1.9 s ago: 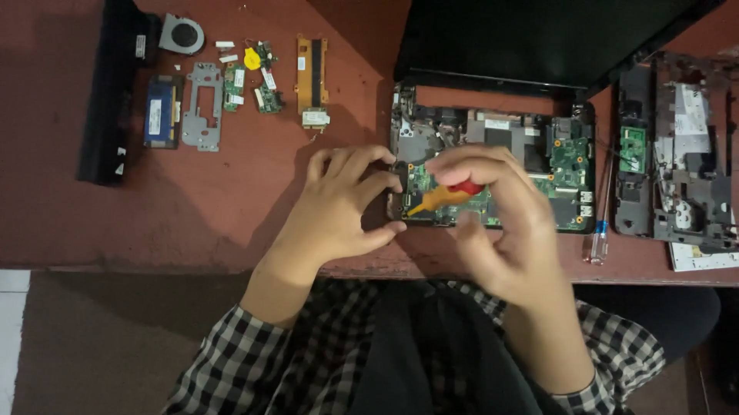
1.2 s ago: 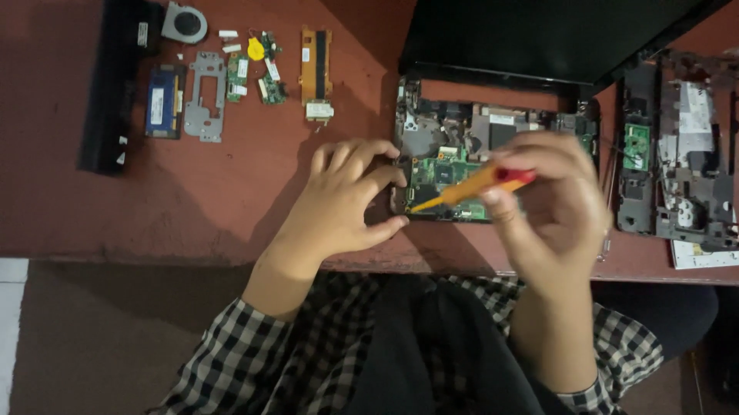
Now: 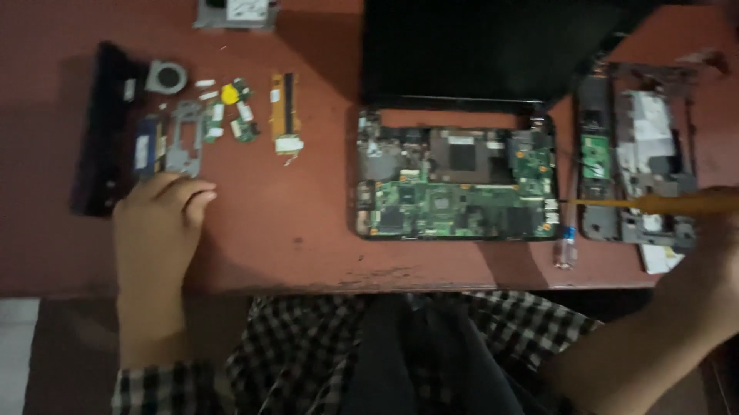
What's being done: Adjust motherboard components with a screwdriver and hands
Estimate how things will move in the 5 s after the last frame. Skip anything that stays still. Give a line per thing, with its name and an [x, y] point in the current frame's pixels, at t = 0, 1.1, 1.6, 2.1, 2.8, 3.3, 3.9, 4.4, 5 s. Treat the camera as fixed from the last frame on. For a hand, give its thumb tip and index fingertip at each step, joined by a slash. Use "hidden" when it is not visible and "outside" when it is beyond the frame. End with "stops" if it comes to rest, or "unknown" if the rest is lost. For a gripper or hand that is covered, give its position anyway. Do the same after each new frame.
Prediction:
yellow screwdriver with red cap: [667, 204] [738, 216] [688, 193] [648, 198] [565, 213] [560, 214] [555, 214] [535, 212] [565, 212]
right hand: [726, 205]/[733, 214] outside [720, 196]/outside [663, 209]/[688, 180] [580, 220]/[592, 191] [579, 217]/[598, 190] [571, 219]/[590, 191] [544, 229]/[547, 195] [607, 211]/[581, 196]

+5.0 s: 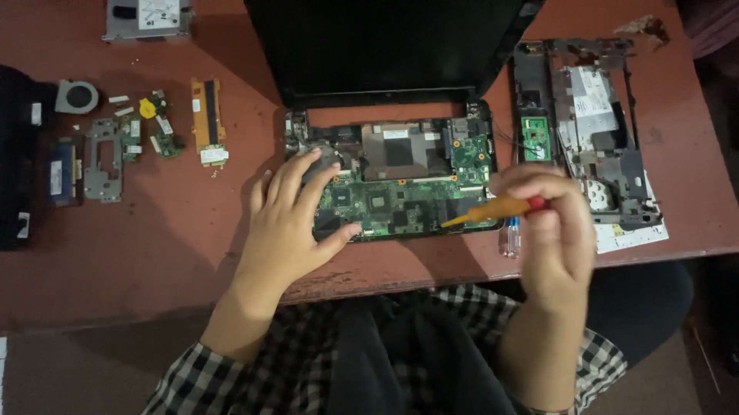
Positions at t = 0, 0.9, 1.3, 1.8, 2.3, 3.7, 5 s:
yellow screwdriver with red cap: [494, 211] [481, 215] [480, 215] [488, 207] [479, 218] [529, 215] [578, 210]
left hand: [358, 226]/[336, 169] [358, 226]/[335, 170] [356, 222]/[336, 168] [357, 220]/[337, 169] [351, 228]/[333, 177] [372, 240]/[361, 192] [148, 212]/[143, 198]
right hand: [532, 207]/[508, 193] [488, 214]/[494, 194] [491, 218]/[489, 193] [519, 210]/[511, 181] [508, 211]/[495, 190] [572, 215]/[597, 185] [639, 213]/[640, 196]

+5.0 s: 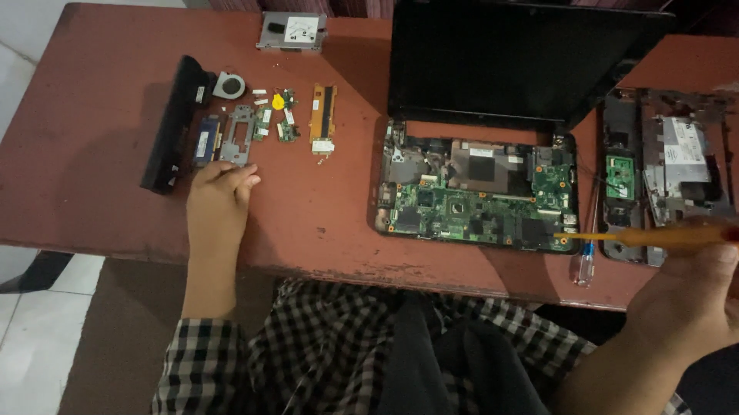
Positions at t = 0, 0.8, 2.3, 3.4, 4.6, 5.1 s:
yellow screwdriver with red cap: [652, 236] [659, 237] [658, 217] [695, 210] [581, 203] [575, 218]
left hand: [253, 178]/[252, 167] [241, 186]/[244, 178] [242, 190]/[230, 179] [415, 240]/[397, 175] [411, 239]/[395, 178] [403, 240]/[386, 184]
right hand: [720, 246]/[723, 230] [719, 247]/[729, 233] [687, 225]/[714, 213] [730, 209]/outside [573, 236]/[581, 222] [583, 279]/[604, 248]

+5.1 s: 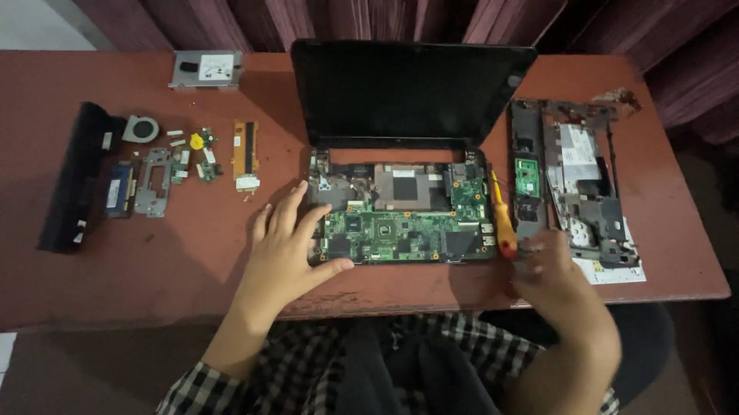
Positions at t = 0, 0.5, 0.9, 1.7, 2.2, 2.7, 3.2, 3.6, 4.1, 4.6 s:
clear screwdriver with blue collar: [515, 236] [599, 243] [538, 124] [529, 71] [554, 95] [580, 96] [580, 102] [586, 97] [565, 90] [557, 103]
right hand: [518, 275]/[532, 244] [642, 231]/[647, 219] [575, 140]/[586, 134] [529, 141]/[582, 122] [582, 116]/[615, 113] [591, 117]/[613, 111] [596, 119]/[615, 117] [606, 120]/[632, 115] [578, 119]/[625, 86] [578, 113]/[621, 91]

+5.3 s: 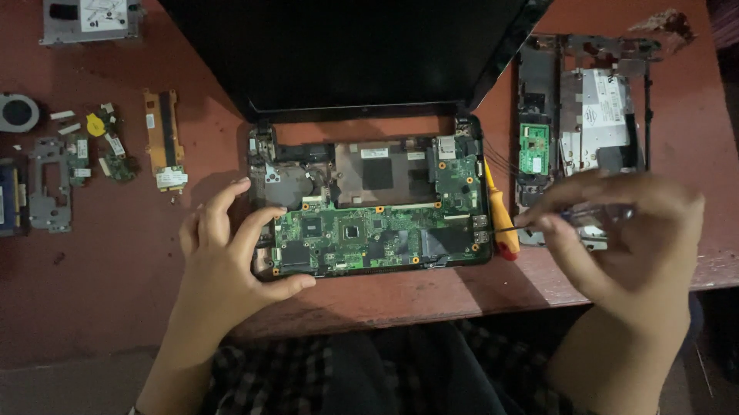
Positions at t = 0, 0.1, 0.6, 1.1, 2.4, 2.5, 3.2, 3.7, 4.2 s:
clear screwdriver with blue collar: [557, 219] [554, 224] [547, 233] [605, 186] [571, 206] [579, 199] [617, 150] [606, 142] [627, 151]
left hand: [311, 284]/[279, 220] [311, 284]/[280, 219] [311, 283]/[279, 218] [309, 280]/[276, 215] [323, 273]/[286, 211] [335, 282]/[291, 216] [334, 270]/[281, 227] [332, 265]/[280, 226] [322, 261]/[282, 226]
right hand: [537, 214]/[549, 208] [535, 227]/[568, 202] [529, 247]/[549, 232] [610, 175]/[659, 140] [552, 203]/[596, 186] [563, 192]/[616, 178] [650, 126]/[702, 101] [641, 114]/[678, 91] [628, 136]/[686, 112]

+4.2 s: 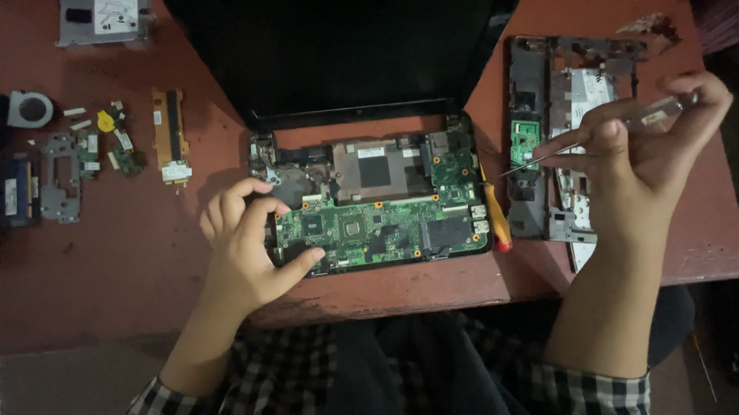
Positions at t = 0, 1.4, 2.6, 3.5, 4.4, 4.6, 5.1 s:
yellow screwdriver with red cap: [495, 211] [495, 211] [488, 198] [594, 175] [455, 231] [453, 232] [460, 221]
clear screwdriver with blue collar: [600, 136] [591, 147] [480, 154] stops
left hand: [322, 252]/[284, 219] [310, 220]/[290, 211] [325, 266]/[289, 201] [326, 263]/[279, 183] [336, 265]/[291, 189] stops
right hand: [602, 124]/[652, 100] [593, 133]/[579, 141] [481, 239]/[497, 180] [577, 191]/[579, 182] [464, 231]/[493, 214] [458, 235]/[490, 215] [460, 203]/[501, 190]

